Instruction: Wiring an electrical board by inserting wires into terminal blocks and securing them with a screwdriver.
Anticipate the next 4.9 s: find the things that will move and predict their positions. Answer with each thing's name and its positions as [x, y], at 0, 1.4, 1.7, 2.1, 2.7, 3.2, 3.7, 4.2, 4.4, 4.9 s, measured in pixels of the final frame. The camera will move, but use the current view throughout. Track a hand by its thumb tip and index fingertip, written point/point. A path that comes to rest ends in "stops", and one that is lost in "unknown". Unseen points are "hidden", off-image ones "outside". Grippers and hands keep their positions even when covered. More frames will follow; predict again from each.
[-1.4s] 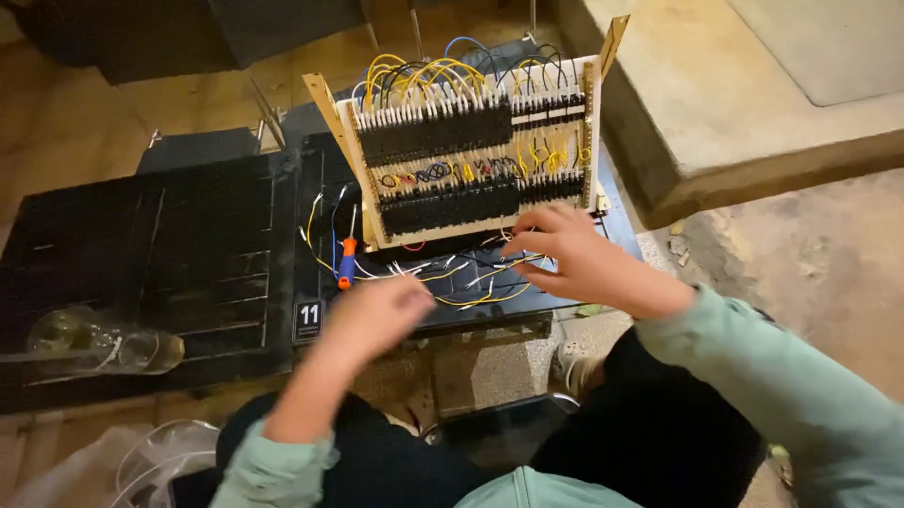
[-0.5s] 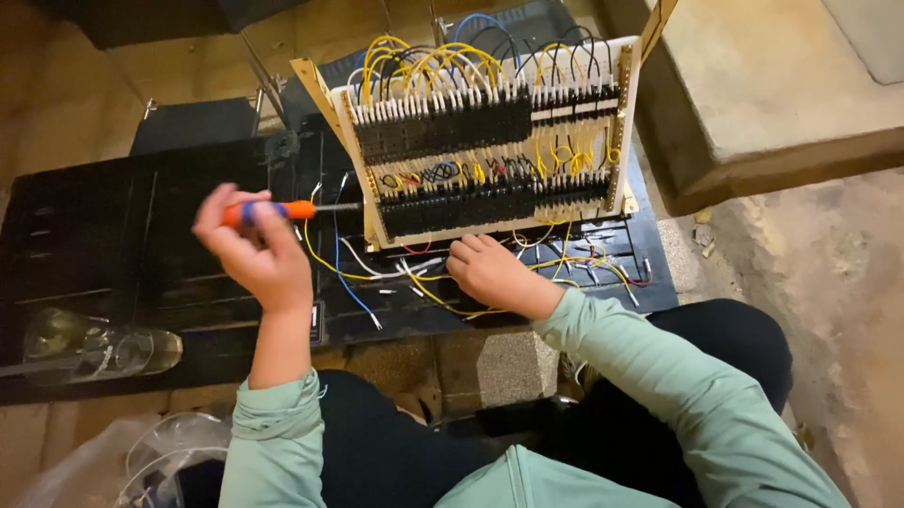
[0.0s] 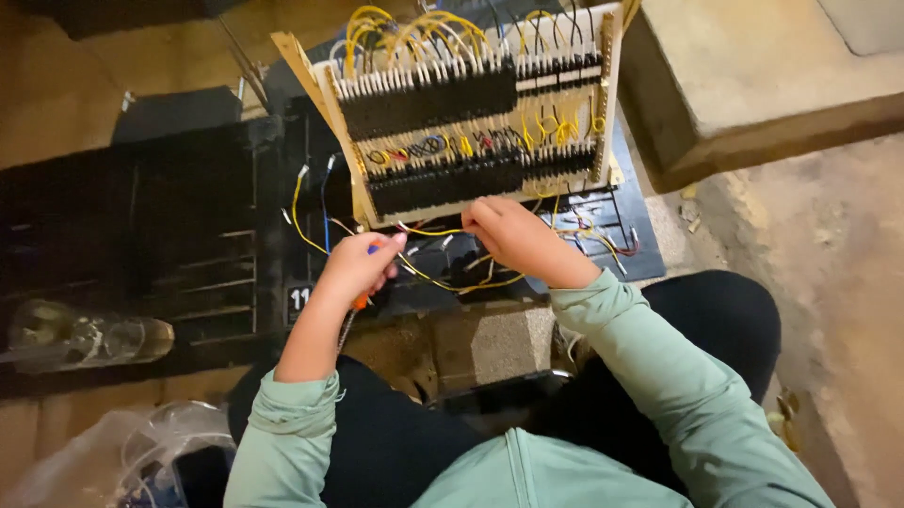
orange and blue screwdriver: [362, 294] [373, 233] [363, 226] [338, 231] [342, 241] [350, 237] stops
short red wire: hidden [415, 223] [404, 230] [385, 241] [383, 240] [384, 239] [381, 238] [379, 238] [384, 240] [402, 237]
left hand: [403, 242]/[400, 251] [404, 231]/[390, 219] [392, 228]/[378, 195] [360, 228]/[345, 226] [368, 242]/[356, 243] [372, 245]/[364, 246] [367, 246]/[364, 249] stops
right hand: [468, 229]/[476, 231] [430, 217]/[424, 202] [409, 241]/[408, 231] [395, 239]/[397, 234] [394, 236]/[395, 230] [394, 235]/[397, 231] [389, 231]/[395, 231] [391, 234]/[394, 234] [394, 236]/[397, 236] [391, 233]/[393, 220]

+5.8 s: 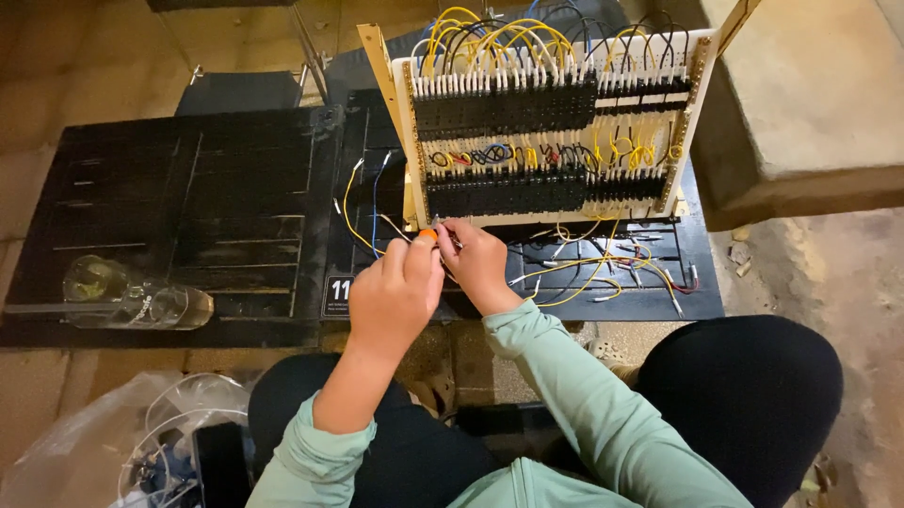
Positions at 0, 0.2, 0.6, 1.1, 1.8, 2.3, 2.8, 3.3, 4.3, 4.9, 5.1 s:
orange and blue screwdriver: [424, 240] [429, 241] [426, 240] [420, 245] [425, 244] [436, 256] [433, 247] stops
left hand: [432, 258]/[426, 239] [440, 257]/[432, 217] [434, 252]/[424, 217] [423, 255]/[416, 245] [433, 257]/[424, 248] [445, 268]/[436, 223] [437, 259]/[436, 233] [435, 259]/[422, 236] [432, 255]/[426, 221] [438, 260]/[430, 222] [441, 246]/[428, 235]

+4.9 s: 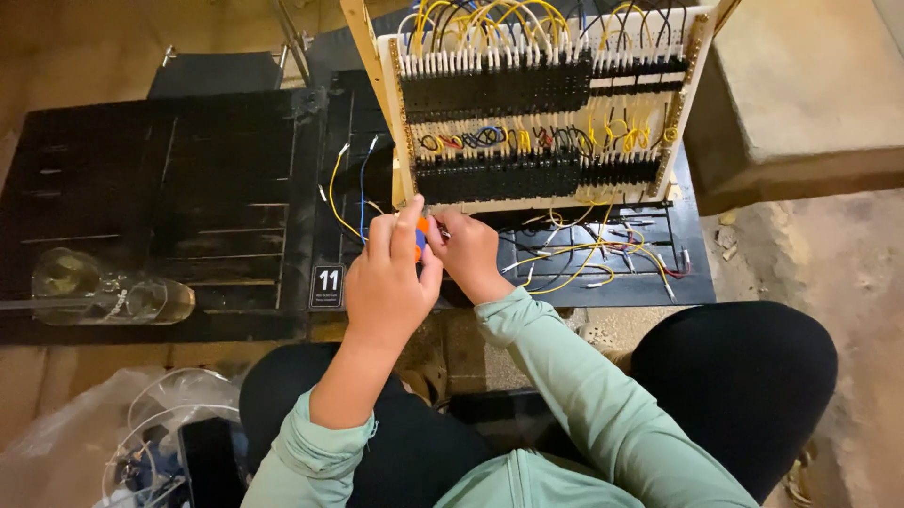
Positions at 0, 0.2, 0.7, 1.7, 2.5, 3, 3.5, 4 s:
left hand: [427, 245]/[419, 205] [430, 231]/[416, 220] [428, 230]/[413, 211] [411, 213]/[398, 222] [422, 249]/[429, 223] [427, 238]/[417, 220] [426, 238]/[409, 199] [423, 224]/[391, 184]

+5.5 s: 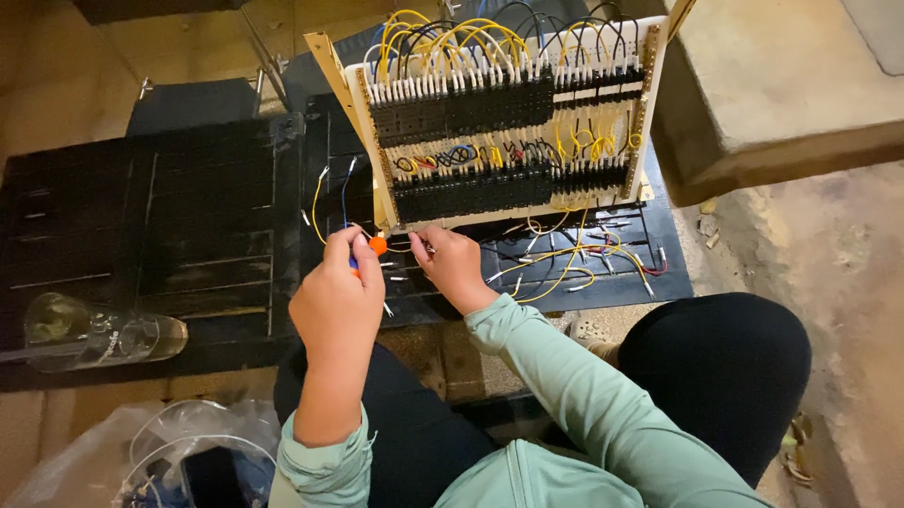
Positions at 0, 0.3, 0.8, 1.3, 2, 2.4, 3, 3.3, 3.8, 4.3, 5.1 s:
orange and blue screwdriver: [373, 247] [375, 250] [366, 314] [388, 384] [343, 265] [348, 336] [366, 377] [364, 375] [352, 340] [392, 266] [405, 262]
left hand: [359, 242]/[355, 236] [358, 243]/[357, 240] [335, 337]/[350, 322] [327, 365]/[365, 371] [369, 259]/[350, 247] [368, 316]/[352, 332] [363, 320]/[368, 331] [363, 319]/[367, 335] [366, 339]/[361, 318] [406, 276]/[392, 280] [412, 282]/[406, 271]

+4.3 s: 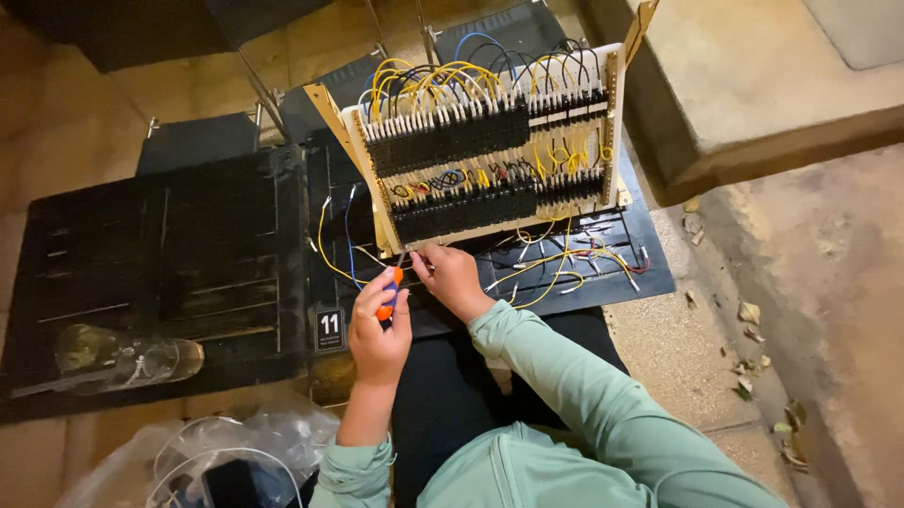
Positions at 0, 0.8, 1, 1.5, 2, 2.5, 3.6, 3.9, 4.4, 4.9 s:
orange and blue screwdriver: [393, 281] [404, 276] [401, 270] [385, 290] [382, 301] [384, 301] [388, 286] [392, 284] [401, 271] [393, 276]
left hand: [406, 289]/[394, 293] [412, 294]/[406, 285] [412, 284]/[401, 274] [385, 305]/[375, 296] [386, 318]/[375, 309] [385, 319]/[374, 311] [392, 301]/[383, 294] [397, 302]/[386, 295] [416, 285]/[405, 274] [417, 271]/[382, 257]

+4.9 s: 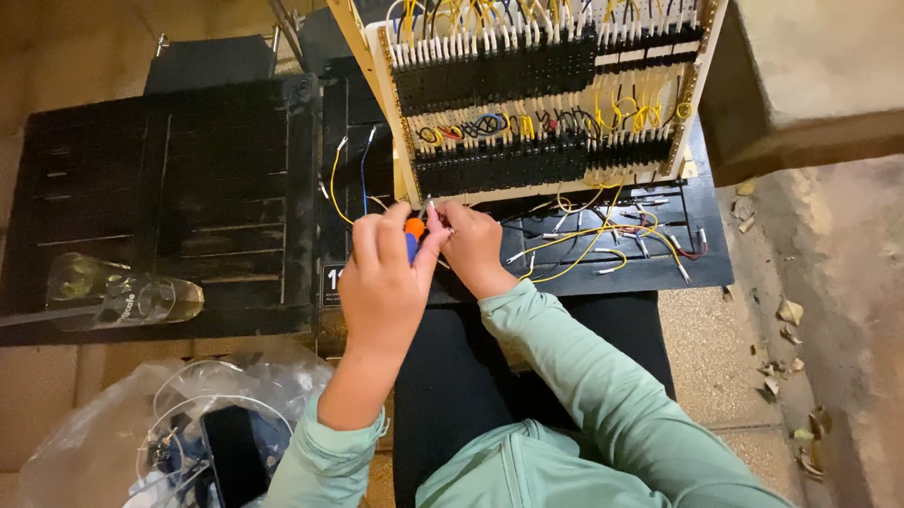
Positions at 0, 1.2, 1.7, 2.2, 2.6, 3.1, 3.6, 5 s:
orange and blue screwdriver: [414, 233] [419, 223] [423, 224] [423, 215] [420, 224] [427, 212] [428, 208] hidden
left hand: [442, 230]/[403, 209] [443, 236]/[410, 200] [426, 223]/[415, 205] [433, 230]/[453, 196] [447, 237]/[438, 174] [430, 216]/[409, 188] [422, 218]/[415, 199] [436, 231]/[438, 205]

